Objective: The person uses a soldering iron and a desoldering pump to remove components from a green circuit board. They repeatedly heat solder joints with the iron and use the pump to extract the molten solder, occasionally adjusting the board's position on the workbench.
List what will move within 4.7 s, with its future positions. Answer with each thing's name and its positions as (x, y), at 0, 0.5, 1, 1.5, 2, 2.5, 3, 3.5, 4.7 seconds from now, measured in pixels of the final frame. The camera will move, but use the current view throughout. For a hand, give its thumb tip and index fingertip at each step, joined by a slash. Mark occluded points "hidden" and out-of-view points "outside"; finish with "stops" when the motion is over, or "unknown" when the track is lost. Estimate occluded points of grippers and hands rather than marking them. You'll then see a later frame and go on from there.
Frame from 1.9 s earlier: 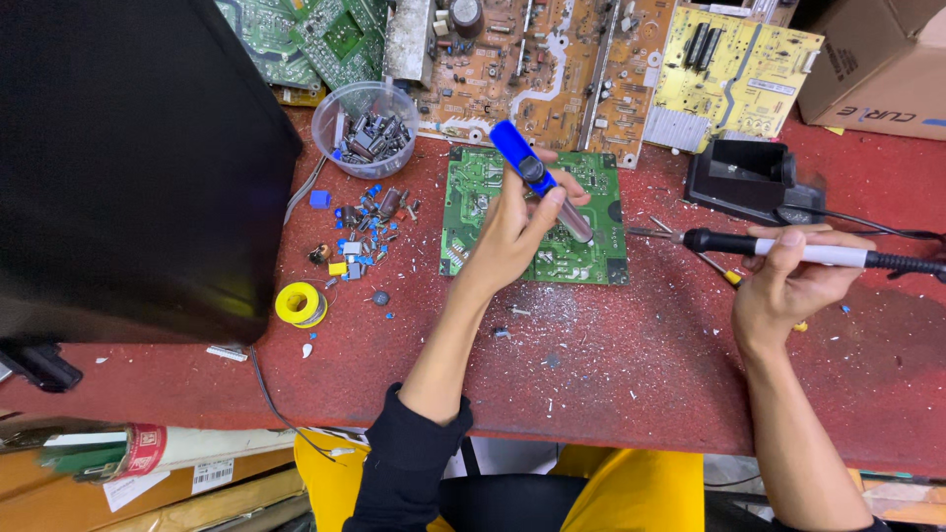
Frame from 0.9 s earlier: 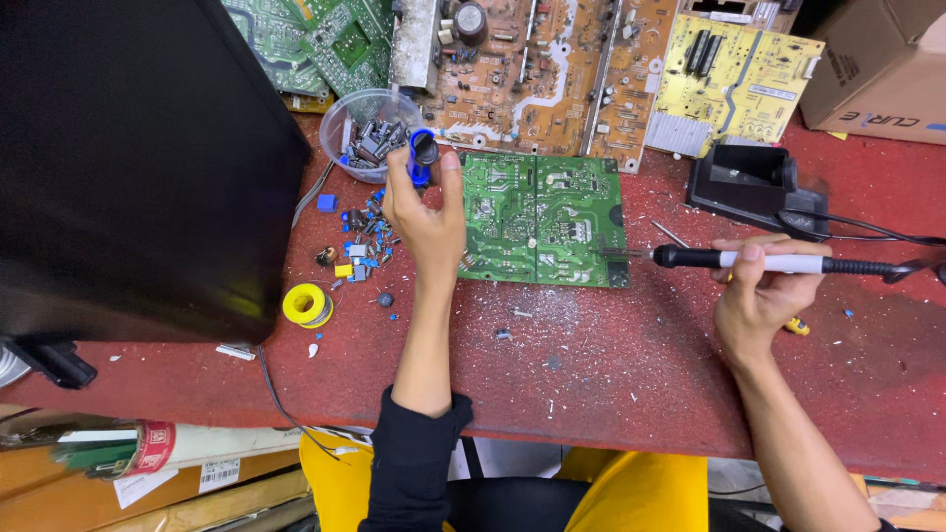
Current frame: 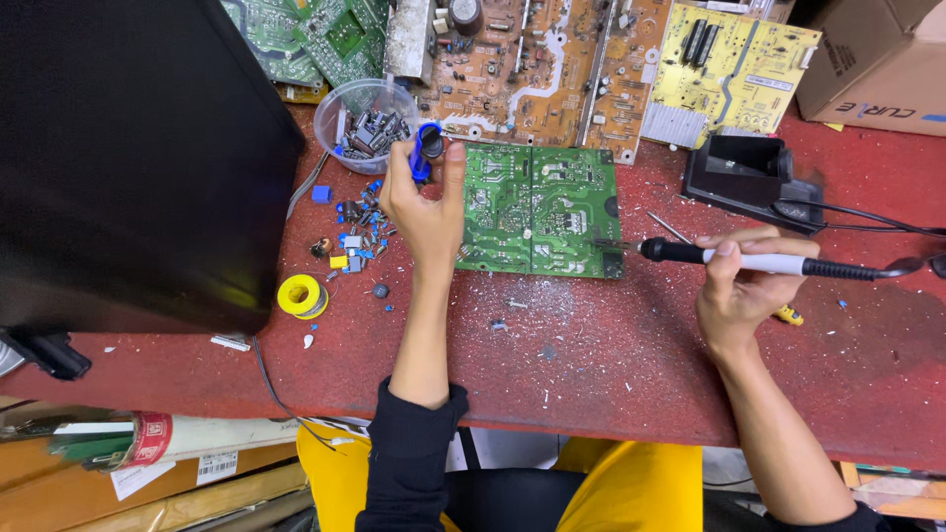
blue and silver desoldering pump: (424, 158) (423, 156) (421, 155) (427, 152) (426, 152) (424, 150) (396, 150) (416, 170) (457, 148)
black and white soldering iron: (721, 257) (723, 257) (728, 248) (739, 252) (734, 253) (728, 251) (714, 233) (700, 225) (728, 244)
left hand: (456, 146)/(437, 161) (450, 145)/(435, 162) (449, 145)/(436, 164) (451, 145)/(437, 164) (446, 144)/(435, 163) (439, 146)/(432, 165) (400, 161)/(424, 162) (417, 167)/(432, 185) (471, 155)/(457, 125)
right hand: (732, 240)/(758, 252) (736, 239)/(761, 250) (743, 225)/(763, 238) (762, 230)/(782, 244) (754, 231)/(776, 244) (741, 234)/(765, 242) (702, 219)/(725, 224) (686, 207)/(707, 213) (733, 227)/(760, 232)

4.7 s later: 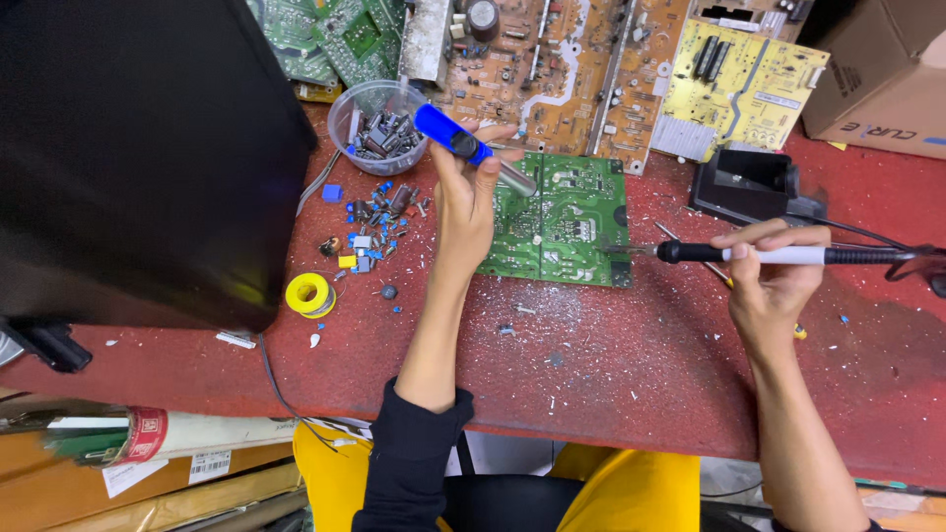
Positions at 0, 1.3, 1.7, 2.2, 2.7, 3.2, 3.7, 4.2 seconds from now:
blue and silver desoldering pump: (476, 151) (562, 186) (577, 194) (448, 160) (444, 161) (436, 159) (443, 156) (463, 166)
black and white soldering iron: (738, 254) (772, 244) (763, 246) (742, 253) (728, 273) (739, 263) (744, 266) (741, 273)
left hand: (490, 157)/(476, 128) (575, 197)/(566, 171) (593, 209)/(587, 177) (465, 162)/(458, 152) (465, 160)/(449, 152) (457, 157)/(446, 154) (461, 156)/(445, 146) (477, 161)/(465, 153)
right hand: (744, 238)/(770, 244) (792, 226)/(811, 237) (781, 227)/(800, 238) (756, 234)/(776, 244) (736, 258)/(765, 268) (755, 245)/(775, 256) (748, 268)/(745, 258) (734, 268)/(732, 257)

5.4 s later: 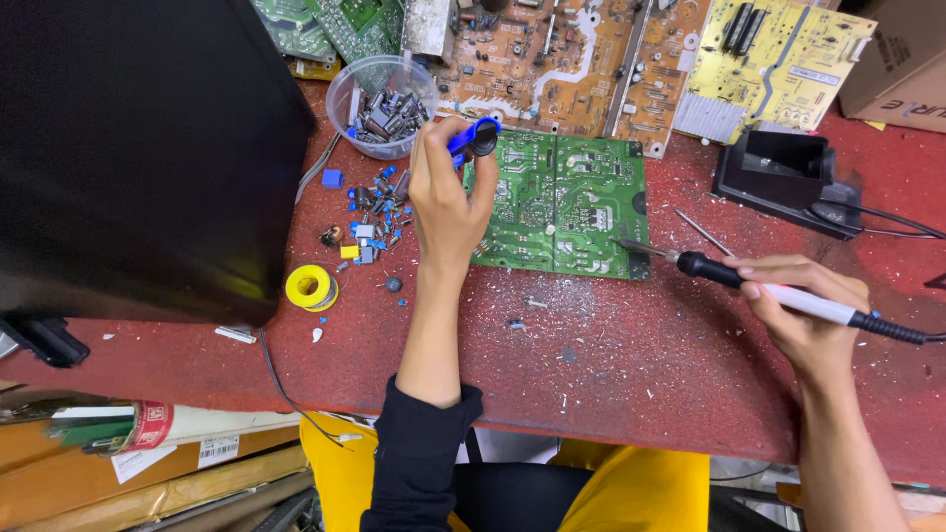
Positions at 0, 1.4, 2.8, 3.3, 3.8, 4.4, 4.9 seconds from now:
blue and silver desoldering pump: (466, 145) (458, 135) (455, 136) stops
black and white soldering iron: (757, 285) (763, 240) (761, 213) (765, 212) (758, 209) stops
left hand: (479, 142)/(465, 131) (472, 142)/(459, 123) (467, 137)/(454, 122) stops
right hand: (742, 280)/(747, 284) (752, 219)/(754, 233) (760, 194)/(755, 202) (762, 195)/(757, 203) (757, 194)/(751, 201) (756, 195)/(763, 199) (746, 190)/(749, 196)

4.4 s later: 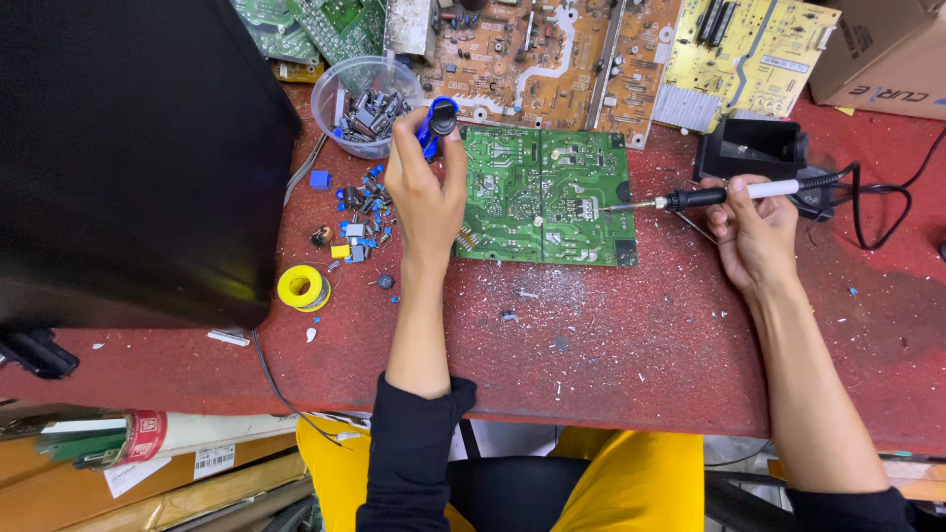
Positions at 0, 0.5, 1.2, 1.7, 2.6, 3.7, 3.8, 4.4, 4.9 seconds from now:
blue and silver desoldering pump: (433, 132) (435, 130) (437, 128) (375, 146) (419, 148) (514, 145) (514, 146) (506, 142) (501, 145)
left hand: (447, 134)/(431, 118) (450, 131)/(437, 116) (453, 130)/(438, 116) (389, 131)/(373, 115) (378, 127)/(377, 130) (522, 150)/(504, 126) (520, 149)/(502, 126) (511, 147)/(493, 120) (505, 144)/(483, 114)

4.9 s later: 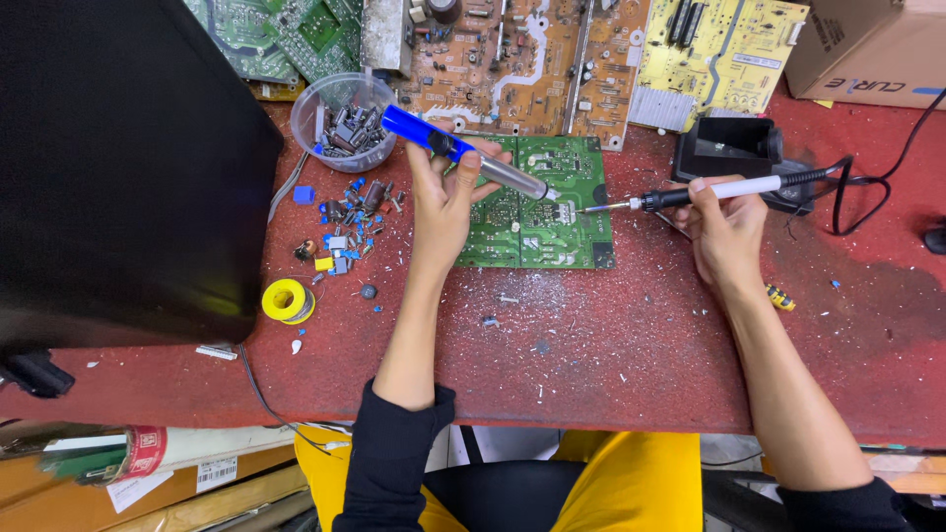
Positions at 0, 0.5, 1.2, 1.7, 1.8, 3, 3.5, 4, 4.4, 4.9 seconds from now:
blue and silver desoldering pump: (469, 155) (476, 160) (478, 160) (480, 161) (478, 160) (478, 159) (479, 160) (475, 157) (452, 151) (440, 148)
black and white soldering iron: (707, 192) (706, 192) (704, 193) (705, 193) (708, 192) (712, 198) (710, 197) (714, 201) (675, 284) (648, 310)
left hand: (472, 155)/(451, 126) (481, 157)/(462, 128) (485, 157)/(464, 131) (488, 159)/(466, 128) (487, 158)/(467, 128) (486, 159)/(465, 133) (488, 161)/(466, 132) (483, 156)/(461, 133) (454, 147)/(434, 127) (445, 144)/(423, 121)
right hand: (694, 180)/(698, 184) (688, 182)/(698, 179) (688, 181)/(693, 182) (690, 179)/(696, 182) (696, 179)/(700, 180) (697, 179)/(706, 185) (699, 184)/(702, 191) (705, 186)/(717, 196) (656, 267)/(671, 279) (625, 296)/(627, 294)

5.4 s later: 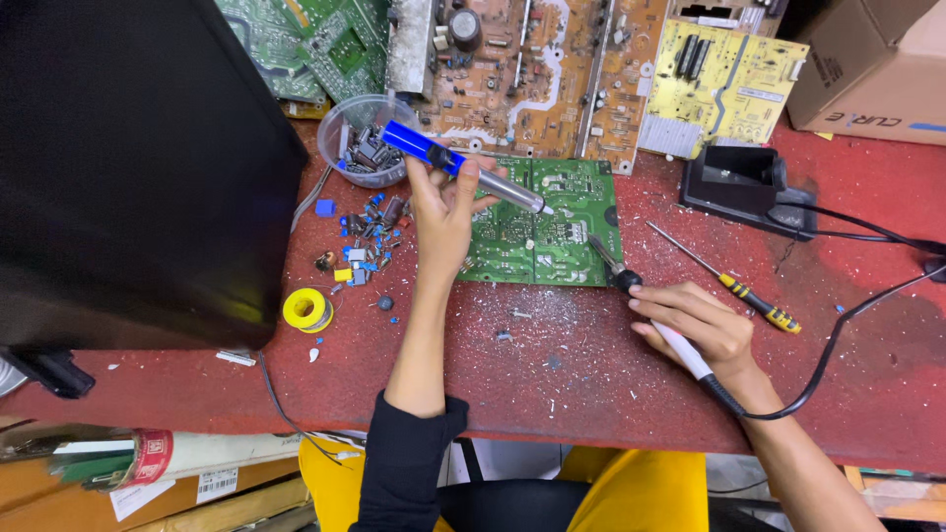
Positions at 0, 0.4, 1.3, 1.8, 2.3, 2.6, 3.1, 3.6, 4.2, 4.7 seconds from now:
blue and silver desoldering pump: (466, 167) (465, 166) (464, 167) (468, 168) (466, 168) (466, 166) (473, 170) (475, 171) (485, 172) (548, 189)
black and white soldering iron: (661, 325) (683, 298) (694, 293) (703, 279) (708, 272) (696, 292) (706, 278) (701, 285) (700, 286) (737, 269)
left hand: (471, 165)/(447, 140) (472, 164)/(448, 140) (471, 163)/(449, 144) (477, 168)/(453, 145) (474, 164)/(451, 146) (473, 164)/(450, 142) (482, 167)/(458, 147) (487, 169)/(462, 141) (501, 174)/(474, 146) (563, 200)/(547, 166)
right hand: (635, 320)/(630, 310) (657, 297)/(656, 285) (674, 278)/(674, 281) (678, 265)/(676, 266) (694, 256)/(690, 253) (678, 275)/(676, 280) (688, 265)/(684, 267) (674, 269)/(677, 270) (672, 269)/(674, 272) (724, 247)/(715, 256)

